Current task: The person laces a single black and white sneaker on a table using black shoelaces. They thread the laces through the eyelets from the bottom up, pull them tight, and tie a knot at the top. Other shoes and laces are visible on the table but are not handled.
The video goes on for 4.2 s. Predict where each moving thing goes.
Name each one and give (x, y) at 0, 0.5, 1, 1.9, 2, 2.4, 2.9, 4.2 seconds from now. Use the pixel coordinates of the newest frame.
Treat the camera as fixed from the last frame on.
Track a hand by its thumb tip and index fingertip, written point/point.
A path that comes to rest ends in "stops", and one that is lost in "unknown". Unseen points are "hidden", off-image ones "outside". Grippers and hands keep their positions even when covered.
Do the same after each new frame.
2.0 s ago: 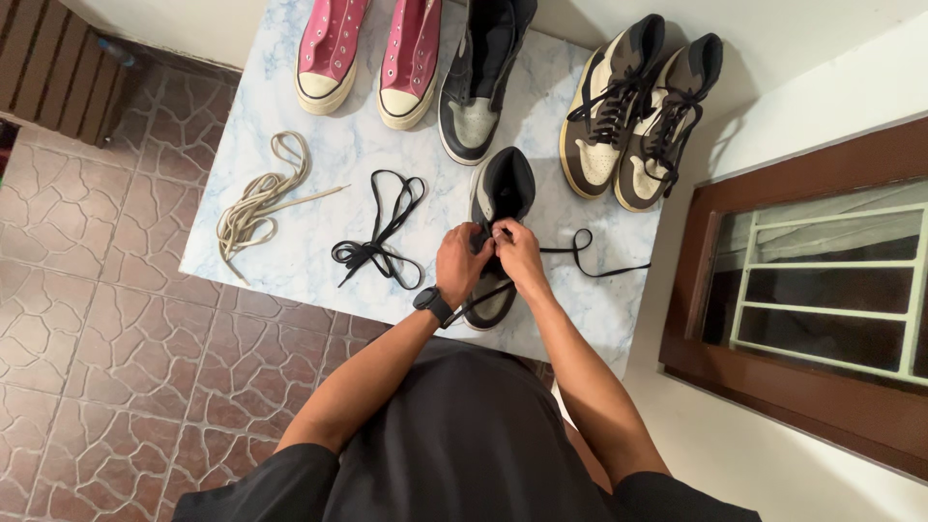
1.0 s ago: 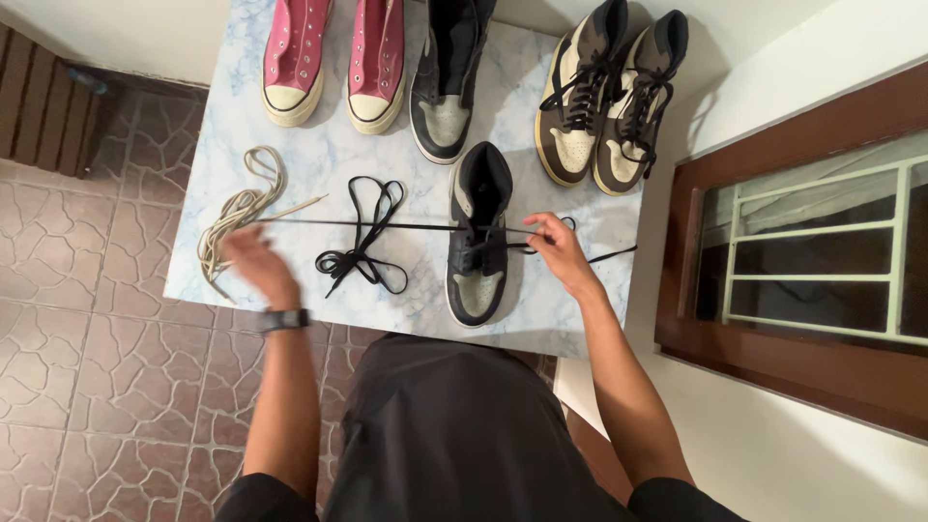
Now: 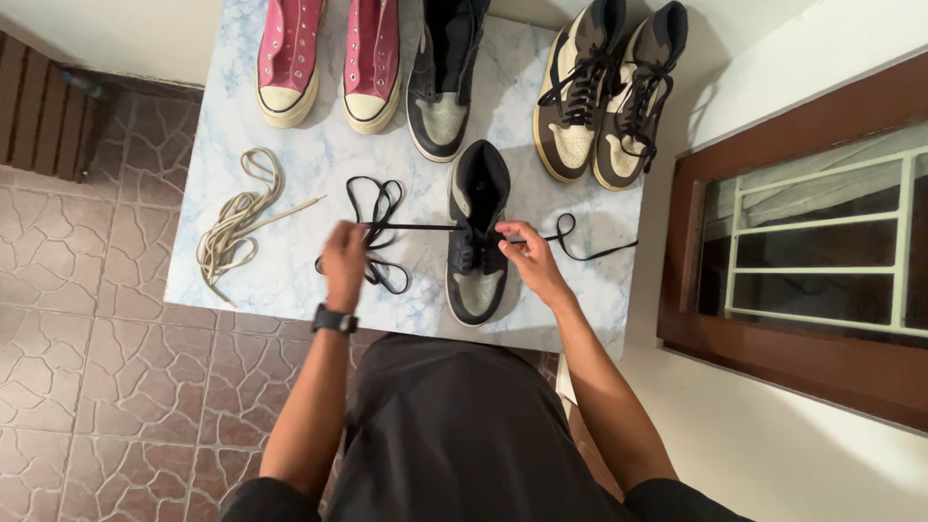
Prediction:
black shoelace: (471, 235) (470, 238) (466, 243) (465, 242) (467, 242) (472, 242) (474, 240) (429, 270)
left hand: (363, 226)/(366, 232) (369, 207)/(378, 211) (461, 233)/(455, 229) (453, 226)/(446, 225) (451, 228)/(447, 224) (455, 237)/(453, 232) (447, 236)/(445, 232) (277, 181)/(301, 178)
right hand: (502, 243)/(497, 232) (475, 254)/(482, 240) (470, 238)/(478, 227) (472, 229)/(477, 224) (476, 231)/(482, 225) (482, 255)/(488, 240) (501, 230)/(501, 228) (444, 322)/(458, 338)

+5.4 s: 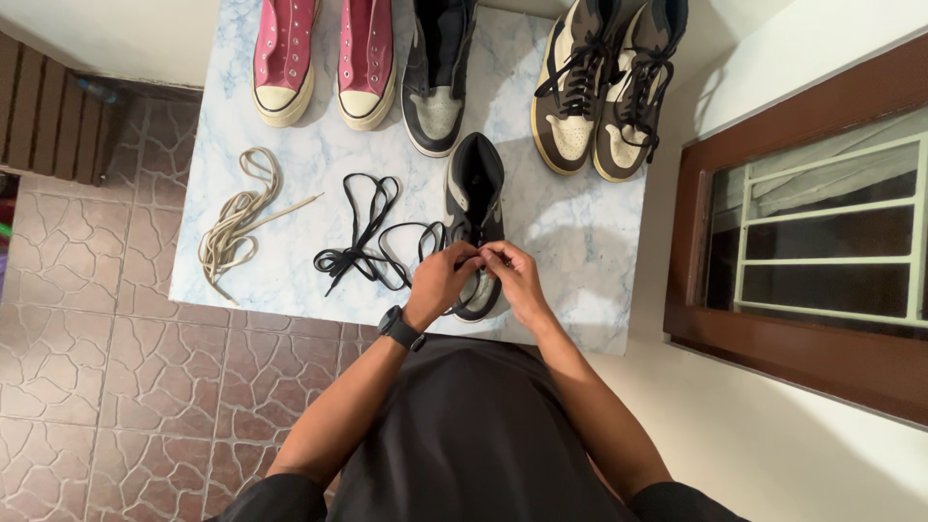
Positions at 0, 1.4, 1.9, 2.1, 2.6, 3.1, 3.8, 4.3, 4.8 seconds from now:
black shoelace: (452, 244) (426, 248) (431, 241) (432, 241) (497, 220) (473, 240) (488, 229) (480, 232) (480, 231)
left hand: (478, 259)/(474, 252) (474, 224)/(473, 225) (475, 225)/(477, 219) (479, 227)/(479, 211) (430, 231)/(433, 212) (446, 244)/(442, 237) (440, 228)/(439, 230) (456, 224)/(456, 221) (450, 221)/(446, 222)
right hand: (486, 253)/(480, 254) (477, 231)/(485, 221) (492, 218)/(493, 216) (497, 219)/(499, 217) (704, 226)/(700, 227) (493, 229)/(497, 216) (613, 227)/(609, 216) (505, 215)/(509, 215) (511, 211)/(515, 215)

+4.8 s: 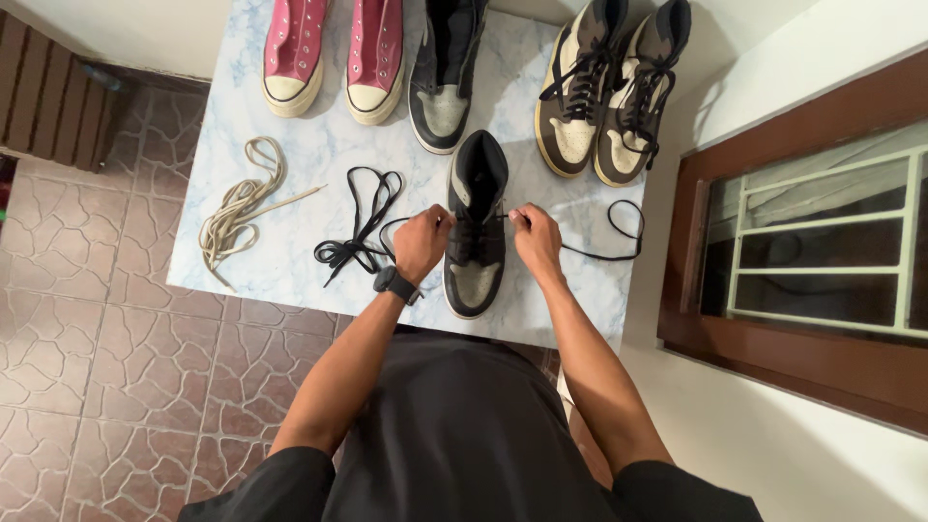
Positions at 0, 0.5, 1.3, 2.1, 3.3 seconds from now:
black shoelace: (480, 231) (488, 229) (485, 246) (464, 237) (484, 253)
left hand: (450, 219)/(446, 220) (486, 238)/(483, 232) (465, 216)/(464, 217) (368, 188)/(391, 182) (462, 223)/(450, 210)
right hand: (512, 212)/(515, 216) (491, 251)/(483, 232) (526, 256)/(518, 260) (564, 272)/(546, 250) (489, 222)/(490, 216)

